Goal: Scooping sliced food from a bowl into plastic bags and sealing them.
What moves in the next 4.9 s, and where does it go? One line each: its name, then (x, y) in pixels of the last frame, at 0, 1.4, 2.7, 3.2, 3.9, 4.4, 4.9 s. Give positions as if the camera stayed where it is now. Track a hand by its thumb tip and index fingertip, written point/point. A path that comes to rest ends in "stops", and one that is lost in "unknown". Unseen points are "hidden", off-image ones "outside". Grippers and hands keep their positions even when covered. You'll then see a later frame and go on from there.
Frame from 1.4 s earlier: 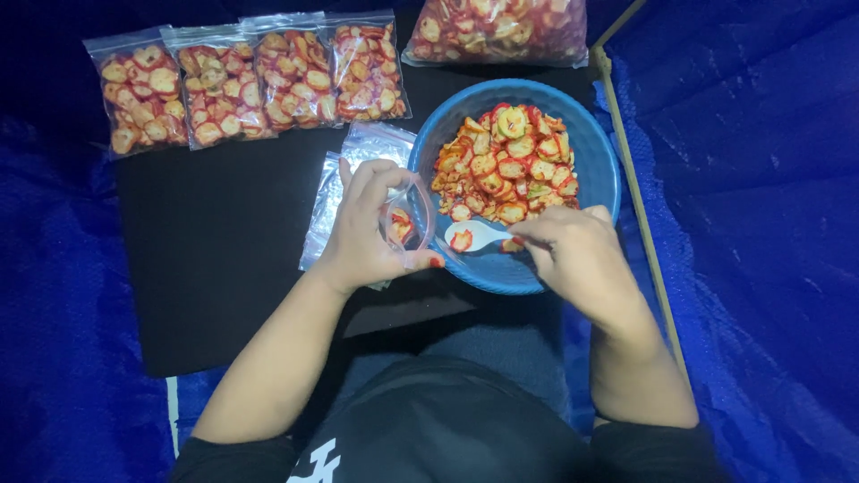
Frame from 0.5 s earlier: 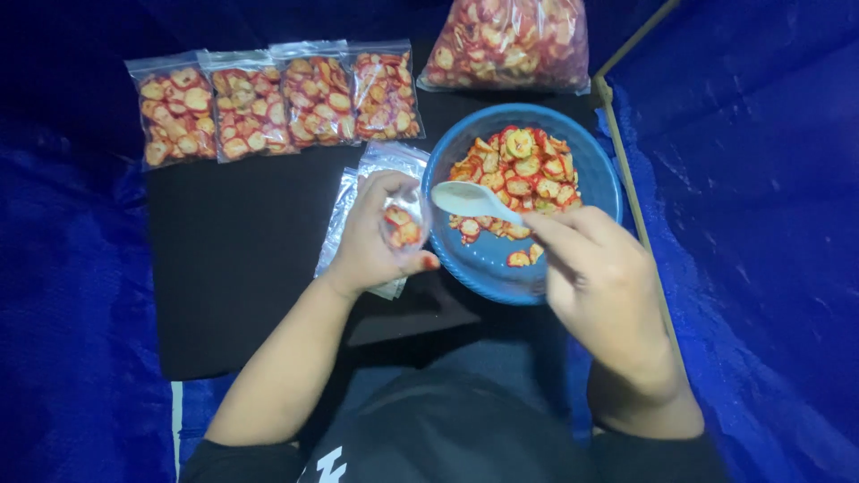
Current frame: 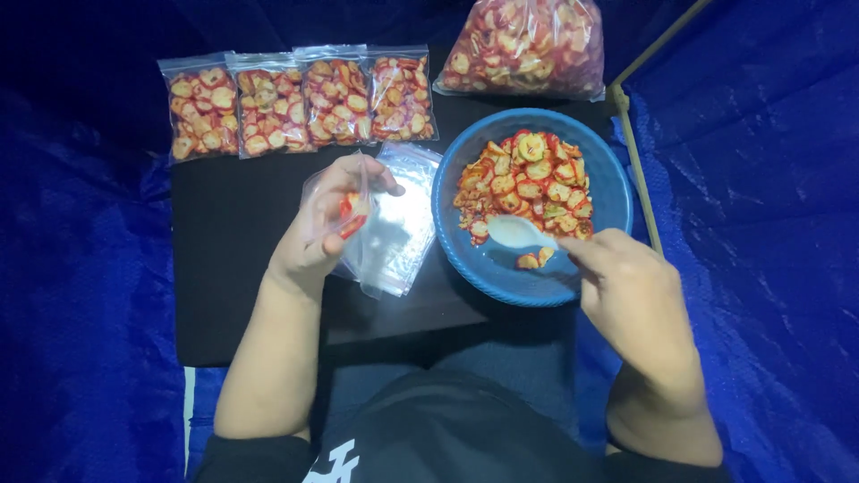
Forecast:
white plastic spoon: (541, 239) (518, 253) (522, 247) (528, 246) (508, 230) (504, 233) (581, 255)
clear zip bag with a few slices: (341, 219) (324, 274) (427, 245) (431, 233) (426, 236) (435, 234) (439, 239)
left hand: (327, 255)/(384, 166) (298, 330)/(345, 221) (452, 315)/(452, 202) (467, 281)/(442, 194) (458, 295)/(438, 195) (474, 281)/(437, 197) (476, 305)/(445, 196)
right hand: (582, 259)/(560, 251) (390, 334)/(378, 340) (545, 248)/(547, 256) (557, 259)/(551, 263) (528, 243)/(519, 237) (540, 257)/(520, 243) (614, 241)/(606, 259)

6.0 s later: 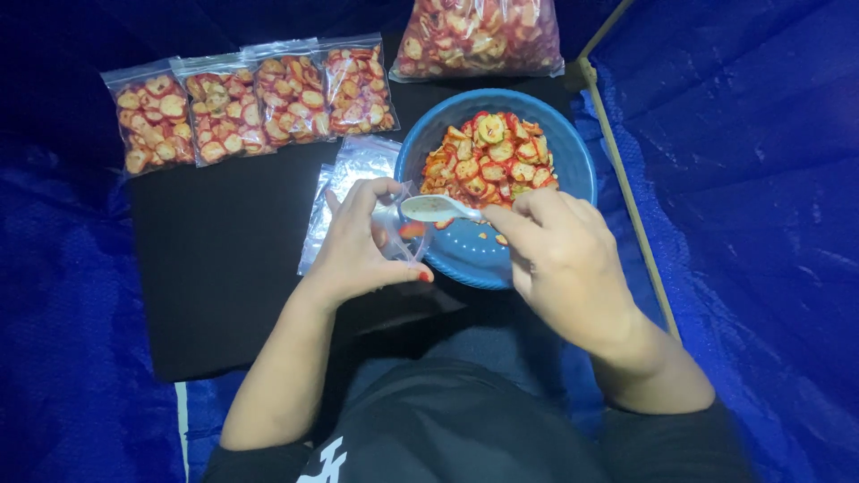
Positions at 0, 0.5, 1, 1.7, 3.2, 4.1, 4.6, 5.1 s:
white plastic spoon: (464, 212) (554, 224) (497, 235) (468, 212) (488, 227) stops
clear zip bag with a few slices: (404, 225) (404, 227) (401, 232) (398, 235) (286, 301) (290, 250) (315, 243) (310, 252)
left hand: (436, 279)/(398, 185) (444, 272)/(404, 193) (438, 294)/(406, 197) (435, 284)/(402, 195) (232, 357)/(281, 246) (345, 282)/(342, 237) (355, 284)/(344, 247) (356, 288)/(342, 242)
right hand: (518, 226)/(490, 220) (586, 210)/(584, 224) (526, 232)/(512, 237) (513, 224)/(487, 223) (352, 347)/(356, 343) (346, 298)/(351, 280) (357, 296)/(364, 236) (366, 292)/(365, 237)

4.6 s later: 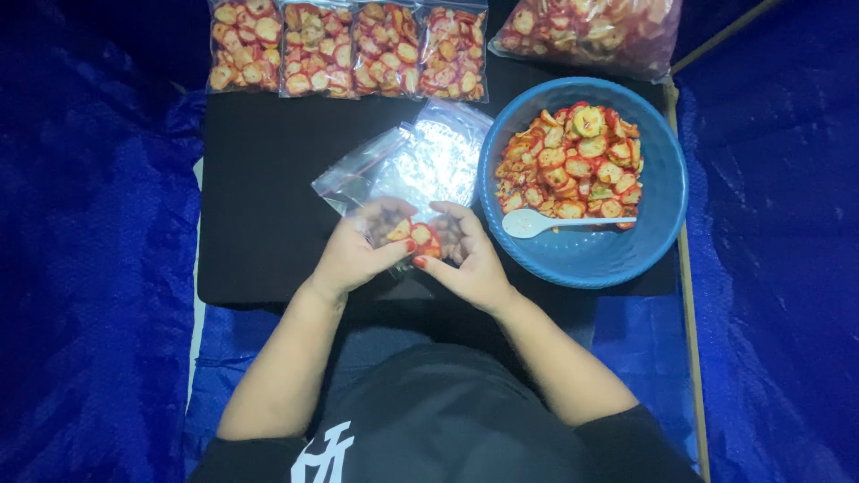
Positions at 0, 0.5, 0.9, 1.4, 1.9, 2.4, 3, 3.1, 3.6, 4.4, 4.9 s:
clear zip bag with a few slices: (385, 199) (379, 207) (370, 204) (370, 205) (371, 212) (388, 224) (383, 215) (383, 218) (392, 216) (408, 217) (406, 230)
left hand: (416, 249)/(413, 209) (417, 253)/(414, 203) (404, 230)/(414, 220) (416, 245)/(409, 213) (415, 244)/(414, 222) (425, 250)/(410, 215) (416, 248)/(420, 238) (422, 245)/(427, 241) (409, 234)/(413, 242) (418, 304)/(423, 243) (423, 275)/(425, 252)
right hand: (414, 262)/(433, 203) (423, 260)/(435, 205) (424, 250)/(431, 204) (427, 254)/(432, 208) (431, 253)/(430, 215) (432, 257)/(435, 230) (437, 251)/(439, 224) (437, 250)/(438, 223) (440, 256)/(436, 223) (441, 262)/(443, 218) (434, 256)/(437, 222)

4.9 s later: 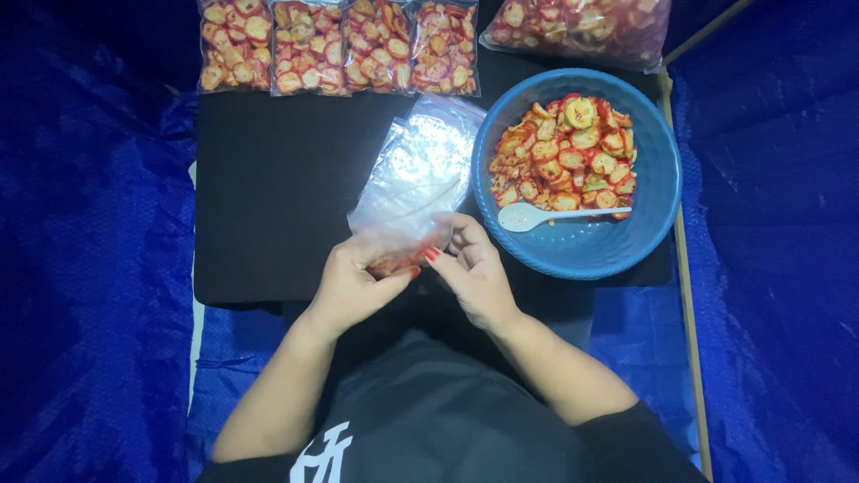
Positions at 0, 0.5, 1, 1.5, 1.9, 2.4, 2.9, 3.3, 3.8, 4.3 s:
clear zip bag with a few slices: (401, 225) (412, 210) (412, 208) (411, 214) (407, 225) (401, 232) (395, 240) (392, 267) (413, 196) (467, 178)
left hand: (419, 270)/(420, 247) (414, 266)/(411, 242) (415, 268)/(417, 240) (413, 249)/(417, 247) (404, 249)/(410, 238) (395, 244)/(400, 231) (452, 289)/(335, 194) (457, 297)/(353, 203) (429, 247)/(431, 141) (483, 231)/(499, 118)
right hand: (429, 250)/(432, 217) (430, 263)/(430, 222) (434, 262)/(439, 215) (429, 256)/(434, 210) (431, 253)/(432, 218) (423, 271)/(441, 211) (432, 278)/(427, 245) (435, 301)/(414, 266) (575, 223)/(572, 209) (570, 218)/(578, 229)

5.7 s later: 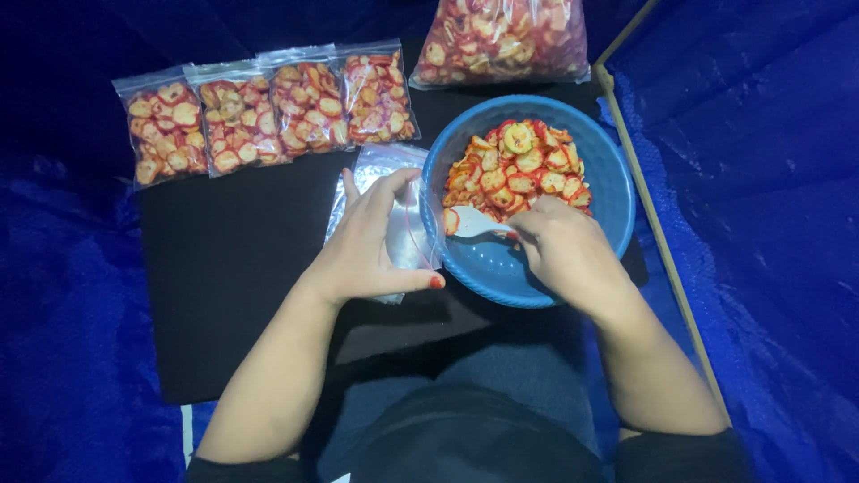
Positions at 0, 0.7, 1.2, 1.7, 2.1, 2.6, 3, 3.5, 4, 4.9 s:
white plastic spoon: (497, 227) (495, 217) (544, 244) (507, 239) (520, 225) (494, 210) (494, 208) (500, 231) (555, 237) (548, 213)
left hand: (446, 285)/(419, 172) (443, 272)/(419, 184) (447, 279)/(422, 182) (447, 280)/(424, 181) (446, 276)/(421, 178) (445, 275)/(418, 179) (446, 276)/(421, 180) (442, 277)/(420, 181) (441, 270)/(424, 185) (437, 280)/(430, 210)
right hand: (520, 232)/(512, 229) (553, 250)/(519, 214) (585, 264)/(572, 263) (542, 253)/(528, 248) (559, 239)/(541, 234) (529, 224)/(513, 219) (527, 235)/(506, 215) (540, 256)/(512, 239) (602, 275)/(562, 241) (597, 214)/(573, 216)

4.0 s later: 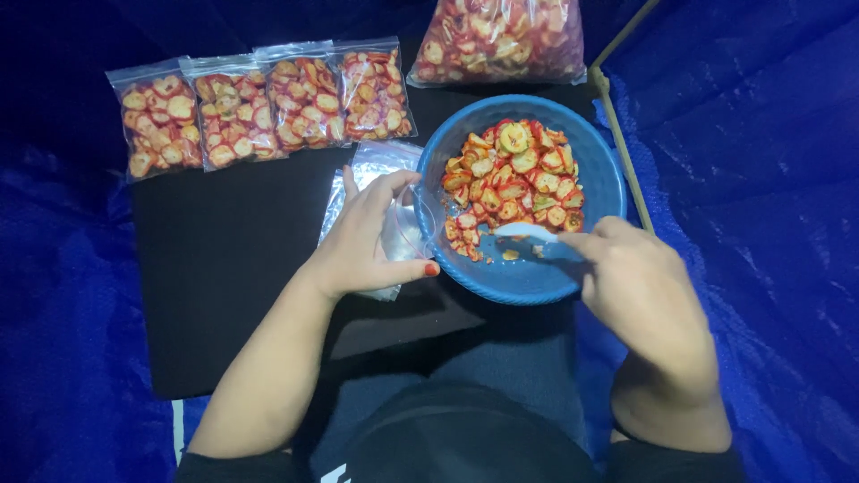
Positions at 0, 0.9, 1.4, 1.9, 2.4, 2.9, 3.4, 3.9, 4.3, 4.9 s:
white plastic spoon: (549, 236) (543, 212) (554, 230) (541, 228) (508, 190) (535, 226) (522, 243) (530, 232) (529, 219) (521, 205)
left hand: (436, 267)/(420, 182) (432, 277)/(426, 208) (431, 273)/(426, 204) stops
right hand: (595, 274)/(556, 240) (591, 214)/(567, 215) (599, 232)/(568, 226) (582, 222)/(560, 224) (569, 214)/(535, 194) (568, 234)/(549, 231) (551, 236)/(534, 242) (566, 227)/(549, 227) (562, 217)/(550, 216) (570, 216)/(543, 216)

